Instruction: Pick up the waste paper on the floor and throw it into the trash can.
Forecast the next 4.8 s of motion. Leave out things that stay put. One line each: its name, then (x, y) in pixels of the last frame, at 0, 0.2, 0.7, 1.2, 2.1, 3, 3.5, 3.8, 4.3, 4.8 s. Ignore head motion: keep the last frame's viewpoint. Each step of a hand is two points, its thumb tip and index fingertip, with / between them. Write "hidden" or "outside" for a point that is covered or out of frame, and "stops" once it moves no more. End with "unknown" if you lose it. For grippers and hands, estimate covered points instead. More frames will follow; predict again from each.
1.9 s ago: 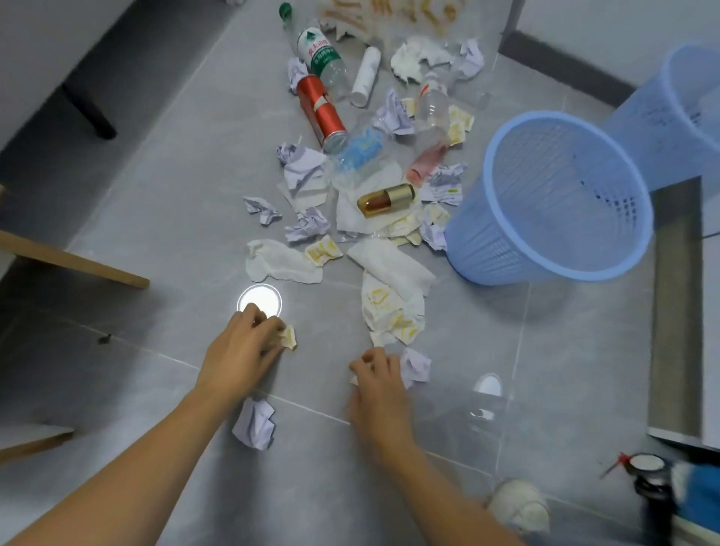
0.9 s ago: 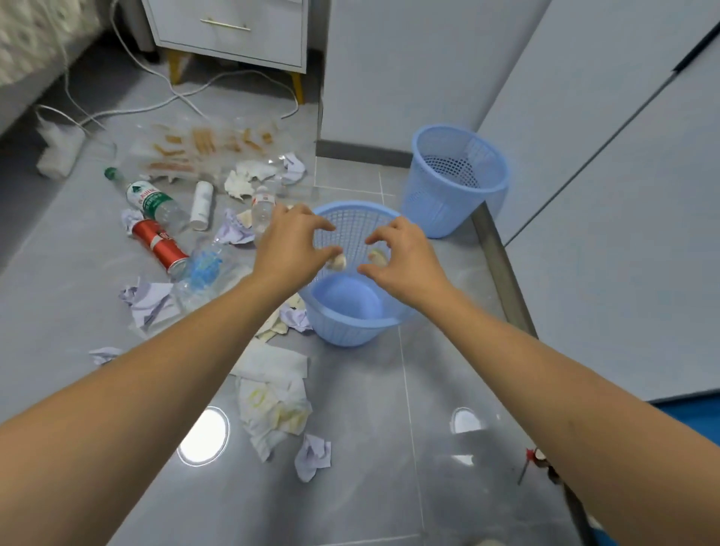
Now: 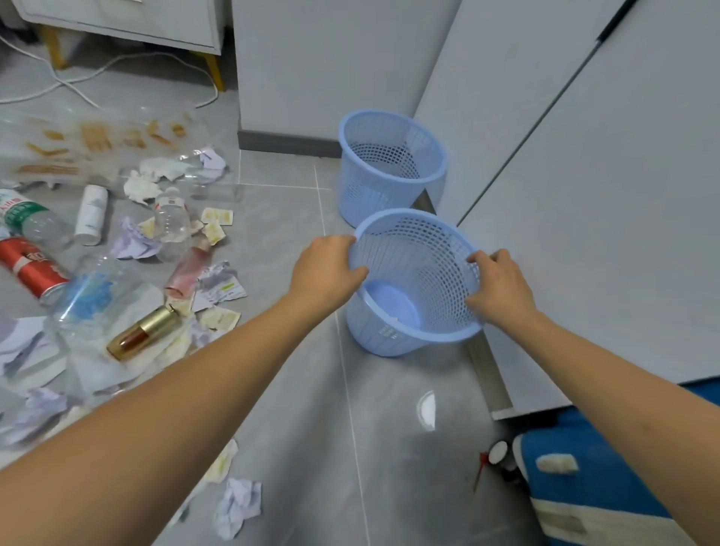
yellow-stained tissue scrap: (219, 464) (219, 464) (219, 464) (195, 467) (412, 258) hidden hidden hidden hidden hidden
crumpled white paper: (237, 505) (237, 505) (237, 505) (237, 510) (457, 268) hidden hidden hidden hidden hidden
large stained white tissues: (173, 414) (173, 414) (173, 414) (173, 414) hidden (166, 416) (202, 388) (319, 255) (416, 286) hidden
left hand: (364, 268)/(355, 249) (362, 260)/(351, 237) (162, 428)/(157, 411) (153, 491)/(171, 468) (415, 274)/(413, 235) (173, 481)/(167, 434) (184, 414)/(187, 388) (303, 281)/(312, 253) (408, 276)/(410, 242) (41, 390)/(42, 371)
right hand: (472, 300)/(473, 263) (469, 287)/(469, 254) (222, 447)/(220, 420) (227, 529)/(228, 501) (438, 282)/(459, 253) (195, 451)/(178, 415) (219, 402)/(216, 395) (339, 277)/(342, 273) (431, 283)/(440, 261) (160, 379)/(153, 363)

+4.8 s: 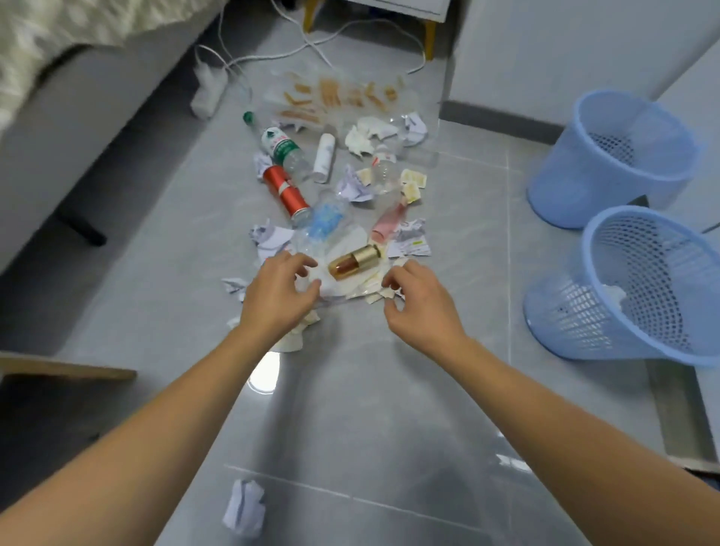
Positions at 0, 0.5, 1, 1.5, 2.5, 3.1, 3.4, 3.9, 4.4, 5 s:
flat white wipe: (287, 340) (267, 337) (282, 344) (511, 242) hidden hidden hidden hidden hidden hidden
crumpled white paper: (400, 286) (393, 286) (402, 306) (525, 229) hidden hidden hidden hidden hidden hidden
crumpled white paper: (244, 508) (244, 508) (244, 508) (244, 508) (244, 508) (244, 508) (251, 504) (376, 380) (525, 233) hidden
small yellow-stained paper square: (308, 319) (308, 319) (308, 319) (308, 319) (308, 319) (308, 319) (308, 319) (422, 275) (579, 216) hidden
left hand: (319, 281)/(318, 268) (296, 355)/(263, 326) (279, 348)/(274, 349) (473, 248)/(475, 237) (407, 272)/(406, 254) (280, 473)/(268, 440) (270, 535)/(268, 474) (251, 426)/(262, 418) (536, 246)/(541, 237) (670, 260)/(658, 247)
right hand: (391, 301)/(388, 287) (390, 310)/(396, 279) (403, 313)/(405, 306) (518, 238)/(529, 228) (463, 263)/(461, 247) (360, 321)/(346, 296) (326, 328)/(311, 304) (308, 328)/(303, 326) (588, 223)/(580, 217) (704, 276)/(699, 258)

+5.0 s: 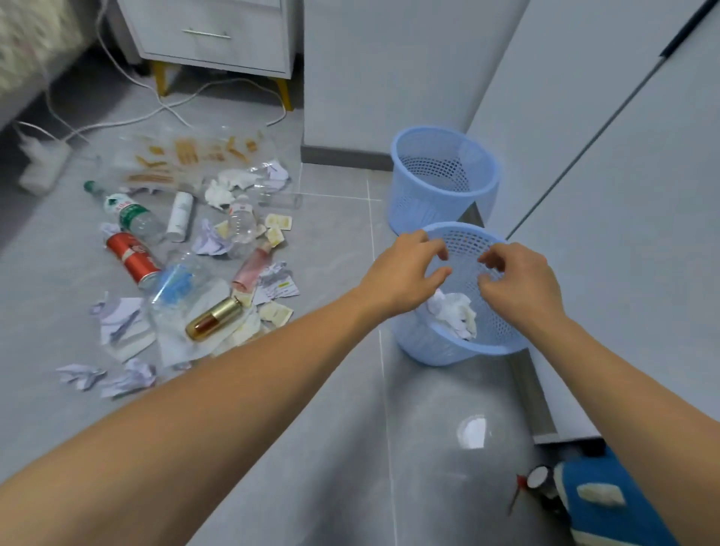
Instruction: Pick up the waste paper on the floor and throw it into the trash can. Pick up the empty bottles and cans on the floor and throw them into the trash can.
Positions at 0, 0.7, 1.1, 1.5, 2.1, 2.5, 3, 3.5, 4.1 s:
clear bottle with blue label: (174, 286) (174, 286) (174, 286) (174, 286) (174, 286) (196, 259) (200, 259) (319, 67) (440, 146)
clear bottle with red label and white cap: (242, 220) (242, 220) (242, 220) (242, 220) (242, 220) (244, 238) (244, 231) (362, 67) (469, 154)
left hand: (449, 269)/(443, 259) (129, 289)/(132, 280) (48, 269)/(57, 259) outside (129, 148)/(124, 146) (207, 239)/(182, 235) (207, 237)/(186, 233) (337, 46)/(313, 34) (447, 141)/(442, 118)
right hand: (486, 275)/(482, 261) (188, 304)/(182, 301) (195, 299)/(187, 288) (118, 100)/(133, 88) (195, 145)/(204, 141) (219, 200)/(237, 188) (222, 196)/(236, 171) (351, 46)/(376, 30) (462, 147)/(481, 129)

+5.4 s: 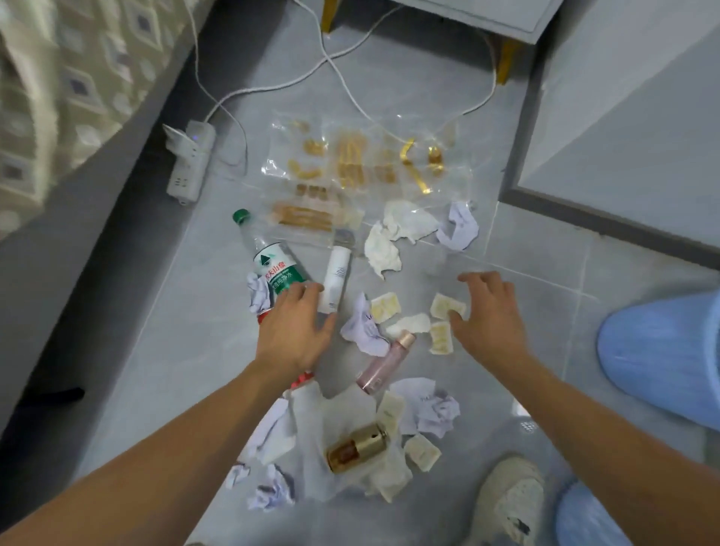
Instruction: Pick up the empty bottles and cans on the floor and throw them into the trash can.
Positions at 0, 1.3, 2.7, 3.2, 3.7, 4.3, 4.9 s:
white spray bottle with dark cap: (335, 276) outside outside stops
crumpled white paper sheet: hidden hidden hidden hidden (268, 427) (282, 434) outside
crumpled printed paper: (425, 408) (425, 408) (425, 408) (425, 408) (425, 408) (427, 417) outside
left hand: (332, 311)/(320, 291) outside outside (250, 429)/(245, 400) (282, 469)/(277, 419) (273, 452)/(265, 439) outside
right hand: (456, 318)/(462, 285) outside outside (391, 476)/(401, 445) (428, 443)/(425, 399) (442, 435)/(438, 415) outside

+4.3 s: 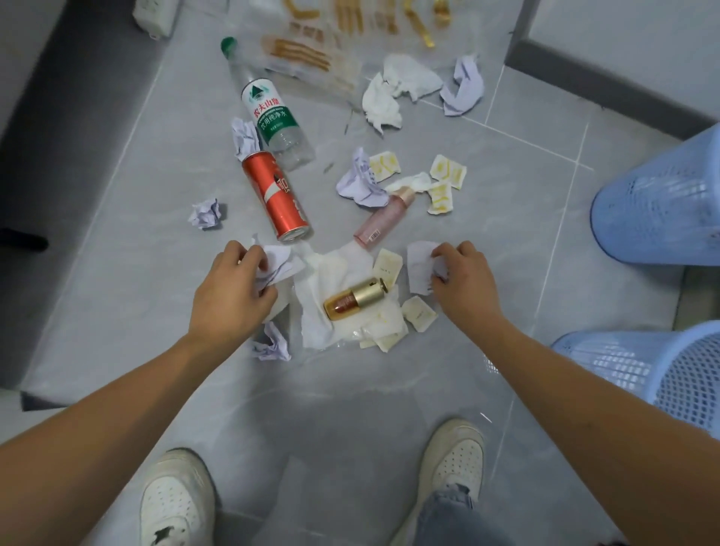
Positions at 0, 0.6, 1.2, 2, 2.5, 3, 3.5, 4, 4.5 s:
crumpled white paper sheet: (278, 266) (667, 255) outside hidden hidden hidden hidden hidden hidden
crumpled printed paper: (425, 267) (703, 322) outside hidden hidden hidden hidden hidden hidden
crumpled written paper scraps: (271, 343) (271, 343) (271, 343) (267, 342) (264, 341) (281, 322) (629, 338) outside hidden
small yellow-stained paper square: (419, 313) (419, 313) (419, 313) (419, 313) (422, 319) (426, 326) outside outside hidden
left hand: (269, 285)/(260, 270) (627, 285)/(648, 254) outside (292, 335)/(286, 302) (267, 360)/(248, 331) (274, 332)/(272, 316) (638, 354)/(639, 319) outside outside
right hand: (441, 279)/(437, 261) outside outside (404, 347)/(418, 322) (374, 333)/(394, 312) (421, 329)/(420, 322) outside outside outside

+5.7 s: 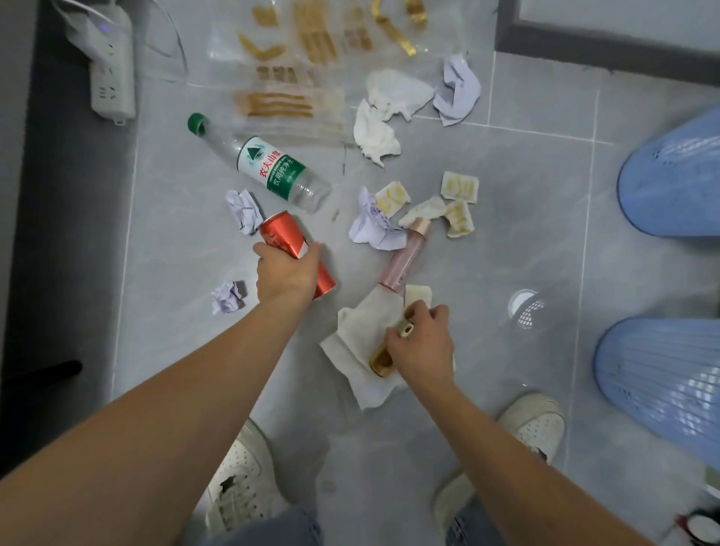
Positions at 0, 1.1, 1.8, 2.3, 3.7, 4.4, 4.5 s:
red drink can: (295, 250) outside outside outside stops
amber bottle with gold cap: (390, 350) outside outside outside stops
small crumpled written paper: (243, 211) hidden hidden hidden (269, 219) outside outside
crumpled lavender-white paper: (375, 223) hidden hidden hidden (369, 208) outside outside
left hand: (316, 242)/(279, 252) outside outside outside (269, 222)/(267, 211) outside outside
right hand: (392, 330)/(408, 321) outside outside outside (376, 220)/(366, 212) outside outside

